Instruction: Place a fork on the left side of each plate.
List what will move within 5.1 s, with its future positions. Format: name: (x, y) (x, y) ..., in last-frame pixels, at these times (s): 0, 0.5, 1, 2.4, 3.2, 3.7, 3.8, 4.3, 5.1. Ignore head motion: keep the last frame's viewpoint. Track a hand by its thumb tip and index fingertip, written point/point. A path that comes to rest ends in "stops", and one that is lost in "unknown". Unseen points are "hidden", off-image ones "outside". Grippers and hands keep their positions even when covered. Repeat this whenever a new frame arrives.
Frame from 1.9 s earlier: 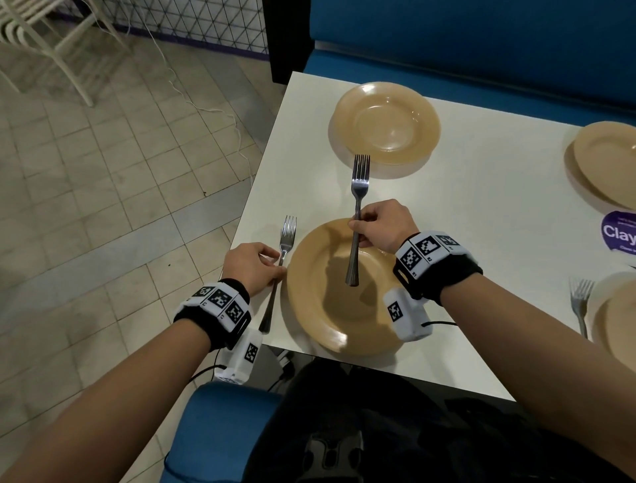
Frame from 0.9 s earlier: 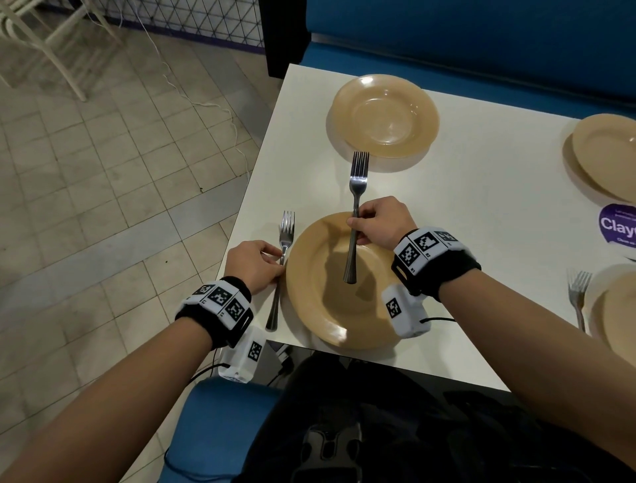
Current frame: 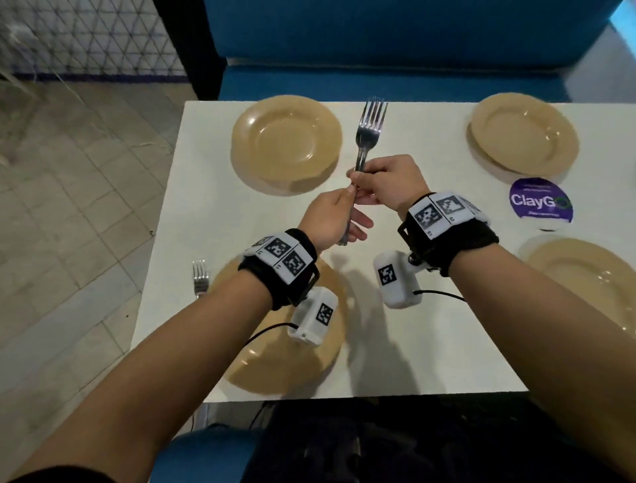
silver fork: (360, 167) (535, 164) (542, 180) (572, 140) stops
silver fork: (358, 167) (497, 159) (529, 155) (540, 117) (536, 118) (514, 126) (498, 123) (373, 153) (358, 153)
left hand: (349, 183)/(369, 203) (489, 172)/(493, 186) (522, 158)/(525, 173) (536, 124)/(541, 132) (529, 128)/(540, 133) (509, 133)/(515, 136) (492, 131)/(495, 134) (374, 143)/(364, 152) (355, 130)/(349, 129)
right hand: (348, 178)/(348, 185) (510, 170)/(522, 181) (552, 176)/(538, 175) (581, 141)/(573, 134) (577, 143)/(571, 136) (545, 119)/(539, 108) (523, 124)/(513, 111) (379, 155)/(372, 153) (358, 146)/(360, 145)

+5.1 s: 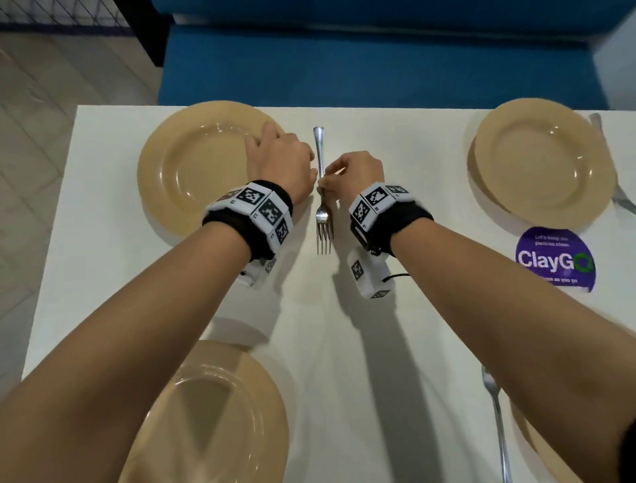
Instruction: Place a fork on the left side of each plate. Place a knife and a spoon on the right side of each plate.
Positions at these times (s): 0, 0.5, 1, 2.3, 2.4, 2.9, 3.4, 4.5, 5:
silver fork: (322, 189) (315, 178) (312, 174) stops
left hand: (316, 162)/(310, 156) (306, 164)/(312, 170) (302, 159)/(307, 169) (359, 150)/(365, 125) (407, 158)/(413, 131) outside outside outside outside
right hand: (322, 179)/(325, 176) (326, 175)/(317, 175) (319, 169)/(313, 166) (394, 173)/(407, 144) (452, 173)/(471, 145) outside outside outside outside

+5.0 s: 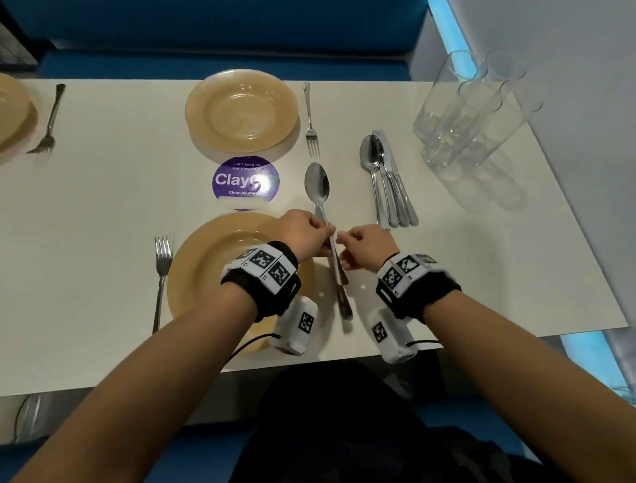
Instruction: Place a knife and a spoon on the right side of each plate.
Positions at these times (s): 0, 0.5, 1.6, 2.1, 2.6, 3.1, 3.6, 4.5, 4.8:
silver spoon: (326, 224) (353, 234) (342, 278) (342, 278) (341, 279) (342, 278) (349, 277) stops
silver table knife: (336, 274) (333, 261) (328, 274) (327, 275) (326, 276) (327, 274) (327, 276) (334, 276) (334, 276)
left hand: (332, 226)/(328, 233) (358, 236)/(353, 243) (332, 288)/(331, 285) (334, 290)/(330, 293) (334, 291)/(330, 293) (330, 291)/(328, 293) (340, 275)/(328, 277) (378, 186)/(377, 188) (377, 186)/(372, 194)
right hand: (337, 238)/(339, 248) (355, 257)/(352, 253) (341, 294)/(342, 275) (341, 290)/(342, 273) (338, 293)/(341, 275) (338, 294)/(341, 273) (343, 277)/(349, 262) (399, 189)/(403, 191) (404, 187)/(407, 193)

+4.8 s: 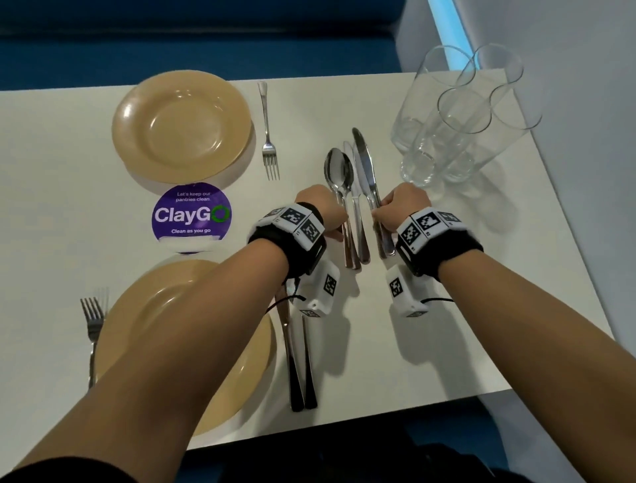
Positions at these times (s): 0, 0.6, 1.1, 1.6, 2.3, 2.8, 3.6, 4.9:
silver spoon: (343, 206) (14, 240) outside outside outside outside outside outside
silver table knife: (375, 194) (85, 208) outside outside outside outside outside outside
left hand: (346, 218)/(341, 227) (65, 240)/(61, 250) outside outside outside outside outside outside
right hand: (378, 213)/(383, 219) (108, 207)/(107, 217) outside outside outside outside outside outside

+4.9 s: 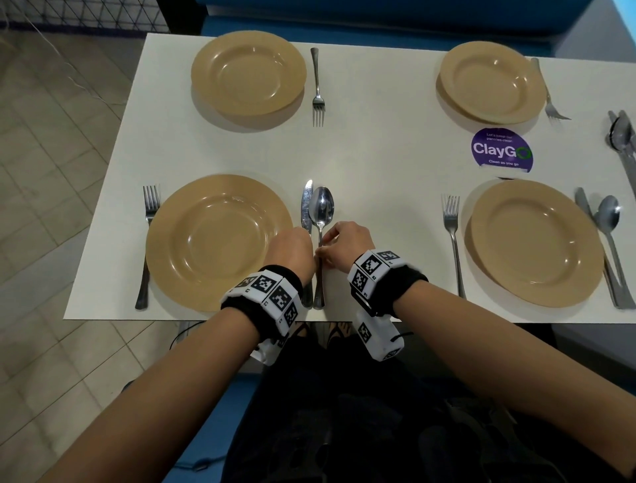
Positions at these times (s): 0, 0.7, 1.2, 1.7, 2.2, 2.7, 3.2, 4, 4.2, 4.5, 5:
silver spoon: (320, 246) (322, 244) (320, 249) (319, 248) (336, 223) stops
silver table knife: (307, 243) (306, 243) (306, 247) (305, 246) (297, 256) stops
silver spoon: hidden hidden hidden hidden hidden hidden (620, 164) (626, 148) (619, 136) (566, 105) (405, 101)
silver table knife: hidden hidden hidden hidden hidden hidden (635, 163) (634, 155) outside (594, 93) (429, 104)
left hand: (308, 251)/(303, 249) (314, 244)/(308, 245) (306, 254)/(303, 256) (308, 252)/(304, 253) (347, 197)/(345, 174) (583, 153)/(568, 137) (624, 154)/(610, 159) (628, 148)/(631, 159) (624, 132)/(616, 142) (574, 93)/(560, 105) (415, 97)/(418, 107)
right hand: (318, 250)/(320, 248) (317, 247)/(326, 241) (316, 251)/(319, 243) (316, 251)/(319, 243) (357, 195)/(364, 189) (586, 142)/(596, 140) outside outside outside (585, 88)/(569, 94) (425, 118)/(423, 110)

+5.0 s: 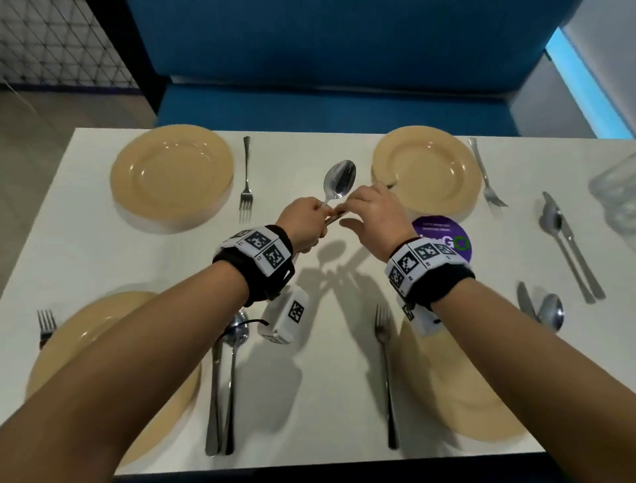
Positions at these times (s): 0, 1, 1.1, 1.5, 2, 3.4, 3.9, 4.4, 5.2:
silver spoon: (320, 211) (293, 196) (303, 193) (356, 162) (366, 161) (332, 180) (346, 172) stops
silver table knife: (348, 211) (329, 219) (328, 219) (328, 219) (348, 194) (351, 185) (355, 179) stops
left hand: (330, 208)/(335, 217) (290, 196)/(299, 198) (301, 193)/(305, 200) (332, 166)/(313, 162) (348, 188)/(341, 175) (334, 180)/(330, 177) (344, 171)/(344, 165) stops
right hand: (345, 226)/(343, 216) (321, 199)/(330, 188) (315, 199)/(314, 185) (362, 162)/(357, 164) (361, 160)/(361, 160) (353, 174)/(354, 168) (360, 167)/(356, 167) stops

